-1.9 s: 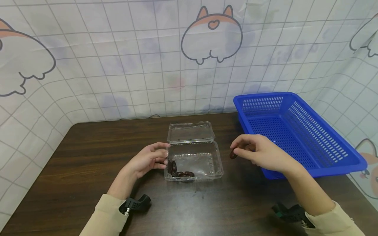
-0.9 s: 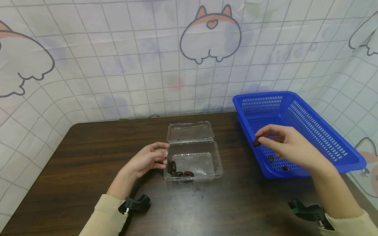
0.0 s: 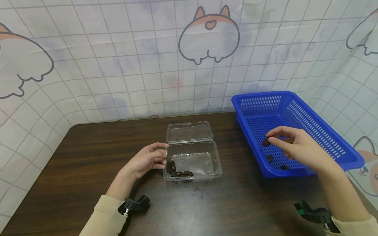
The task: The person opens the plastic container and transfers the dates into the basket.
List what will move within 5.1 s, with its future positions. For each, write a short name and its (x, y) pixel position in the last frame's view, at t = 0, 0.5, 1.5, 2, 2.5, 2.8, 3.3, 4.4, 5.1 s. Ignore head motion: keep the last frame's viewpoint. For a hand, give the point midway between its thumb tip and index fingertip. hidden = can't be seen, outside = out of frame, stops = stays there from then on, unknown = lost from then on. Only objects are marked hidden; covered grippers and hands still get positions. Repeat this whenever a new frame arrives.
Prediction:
dark brown date: (266, 142) (267, 144) (275, 164) stops
right hand: (263, 138) (264, 139) (256, 139) (252, 141) (245, 142) (241, 143) (236, 144) (223, 149) (216, 151)

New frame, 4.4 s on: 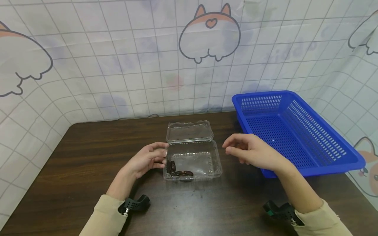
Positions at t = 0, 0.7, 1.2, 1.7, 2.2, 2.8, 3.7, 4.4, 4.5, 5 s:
right hand: (224, 149) (217, 151) (213, 154) (207, 156) (201, 159) (195, 161) (189, 164) (188, 166) (188, 166) (186, 169)

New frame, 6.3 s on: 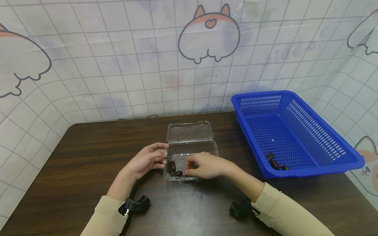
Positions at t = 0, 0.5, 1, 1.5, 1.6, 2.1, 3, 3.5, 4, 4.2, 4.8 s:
right hand: (186, 172) (186, 171) (188, 172) (186, 170) (186, 169) (186, 166) (191, 166) (194, 165) (197, 164) (197, 164) (199, 161)

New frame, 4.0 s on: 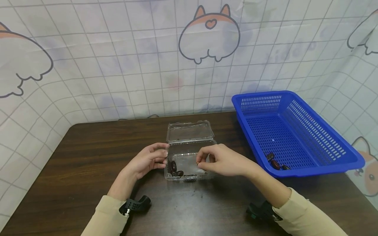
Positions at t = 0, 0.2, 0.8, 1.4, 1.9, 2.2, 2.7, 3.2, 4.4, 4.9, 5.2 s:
dark brown date: hidden hidden hidden hidden hidden hidden hidden hidden (218, 159) (223, 157) (227, 155)
right hand: (196, 163) (197, 163) (199, 160) (202, 159) (204, 158) (205, 157) (206, 157) (208, 155) (212, 153) (216, 151) (220, 149)

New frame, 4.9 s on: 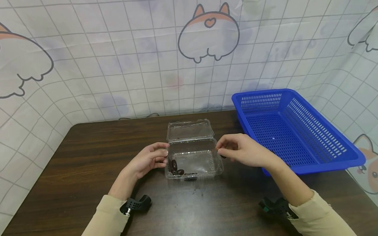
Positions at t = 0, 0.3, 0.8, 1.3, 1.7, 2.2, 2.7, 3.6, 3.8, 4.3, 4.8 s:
dark brown date: (223, 156) (227, 154) (234, 151) (241, 146) (244, 145) (248, 144) (252, 143) (271, 138) (273, 138) hidden hidden
right hand: (216, 150) (220, 148) (226, 145) (234, 140) (239, 137) (242, 137) (246, 136) (264, 133) (265, 132) (260, 130) (220, 146)

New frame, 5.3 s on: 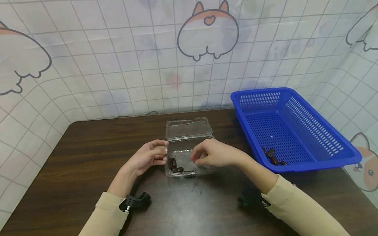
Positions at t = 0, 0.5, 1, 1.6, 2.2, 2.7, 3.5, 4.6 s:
dark brown date: (190, 176) (190, 174) (189, 167) (205, 141) (266, 124) hidden hidden hidden
right hand: (193, 160) (189, 169) (190, 163) (206, 139) (264, 124) (261, 127) (196, 152) (174, 159)

